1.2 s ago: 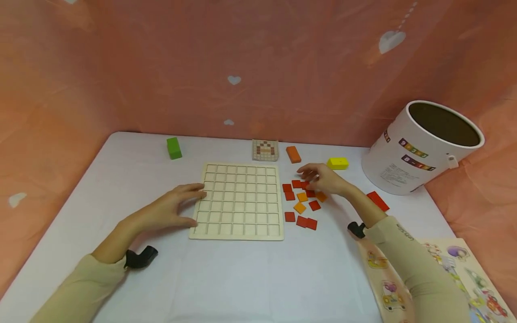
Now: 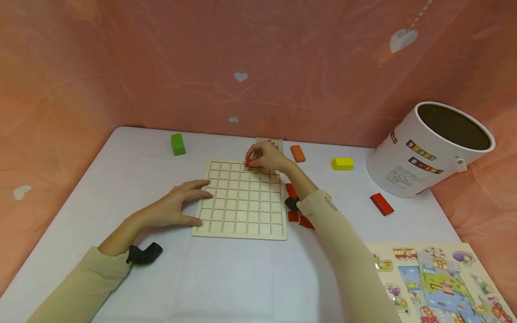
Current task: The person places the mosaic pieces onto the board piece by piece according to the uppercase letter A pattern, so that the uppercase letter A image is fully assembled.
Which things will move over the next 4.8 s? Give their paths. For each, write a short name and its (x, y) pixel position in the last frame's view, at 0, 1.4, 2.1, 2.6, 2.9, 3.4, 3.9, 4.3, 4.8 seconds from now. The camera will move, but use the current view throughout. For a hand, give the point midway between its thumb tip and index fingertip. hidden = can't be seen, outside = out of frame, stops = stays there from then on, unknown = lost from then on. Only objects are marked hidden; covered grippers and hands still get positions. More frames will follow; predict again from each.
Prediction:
red square mosaic tile: (300, 184) (300, 184) (300, 184) (302, 183) (287, 176) (239, 171) (234, 175) stops
right hand: (245, 162) (252, 153) (294, 181) (295, 185) (279, 177) (234, 169) (228, 173) (229, 173) (249, 171)

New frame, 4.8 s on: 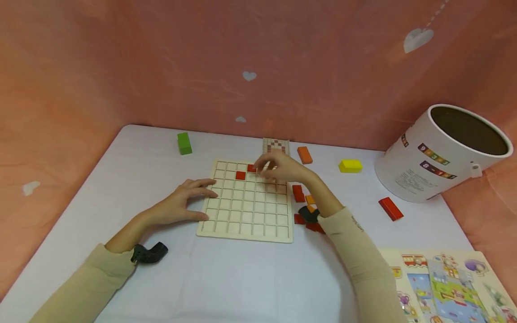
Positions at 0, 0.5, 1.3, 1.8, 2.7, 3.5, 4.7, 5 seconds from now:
red square mosaic tile: (297, 189) (297, 189) (298, 191) (298, 189) (260, 176) stops
right hand: (255, 172) (291, 186) (293, 190) (290, 189) (254, 173) (257, 177) (256, 173) (255, 185)

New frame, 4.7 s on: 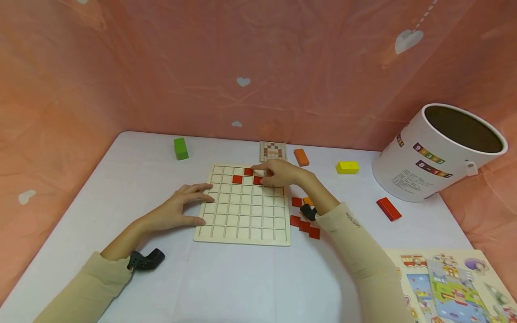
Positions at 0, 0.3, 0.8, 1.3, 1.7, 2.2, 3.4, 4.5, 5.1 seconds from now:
red square mosaic tile: (318, 200) (318, 200) (318, 200) (318, 200) (318, 201) (283, 182) (227, 186) stops
right hand: (253, 176) (252, 189) (274, 194) (311, 198) (314, 202) (276, 184) (223, 185) (277, 199) (317, 214)

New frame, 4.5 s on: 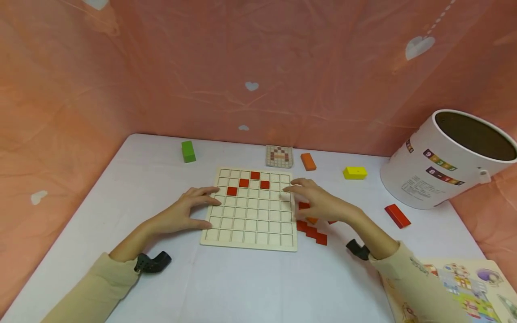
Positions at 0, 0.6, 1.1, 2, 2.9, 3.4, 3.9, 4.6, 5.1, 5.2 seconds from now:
red square mosaic tile: hidden (331, 218) (332, 220) (293, 207) (231, 200) stops
right hand: (284, 203) (324, 219) (325, 220) (287, 207) (229, 198) (229, 197) (227, 193) (290, 193) (295, 203) (295, 203)

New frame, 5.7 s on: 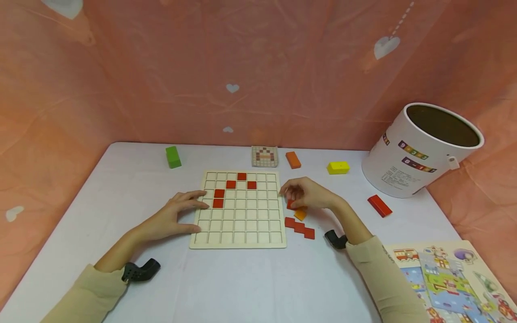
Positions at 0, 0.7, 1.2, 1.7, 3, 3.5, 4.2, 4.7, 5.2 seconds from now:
red square mosaic tile: (292, 204) (223, 206) (219, 213) stops
red square mosaic tile: (290, 223) (290, 223) (290, 223) (290, 223) (290, 223) (289, 222) (292, 216) (272, 195) (260, 193)
right hand: (281, 200) (220, 203) (217, 209) (217, 233) (283, 213) (282, 221) (286, 218) (268, 194) (257, 190)

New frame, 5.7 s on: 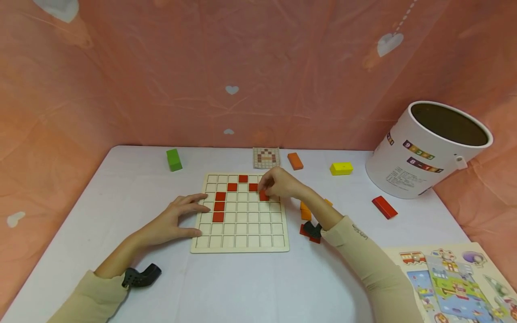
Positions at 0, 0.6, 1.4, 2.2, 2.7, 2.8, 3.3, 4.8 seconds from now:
red square mosaic tile: (304, 231) (304, 231) (304, 231) (304, 231) (304, 232) (304, 233) (305, 235) (266, 204)
right hand: (259, 193) (258, 194) (258, 196) (292, 214) (294, 230) (293, 233) (295, 238) (262, 203)

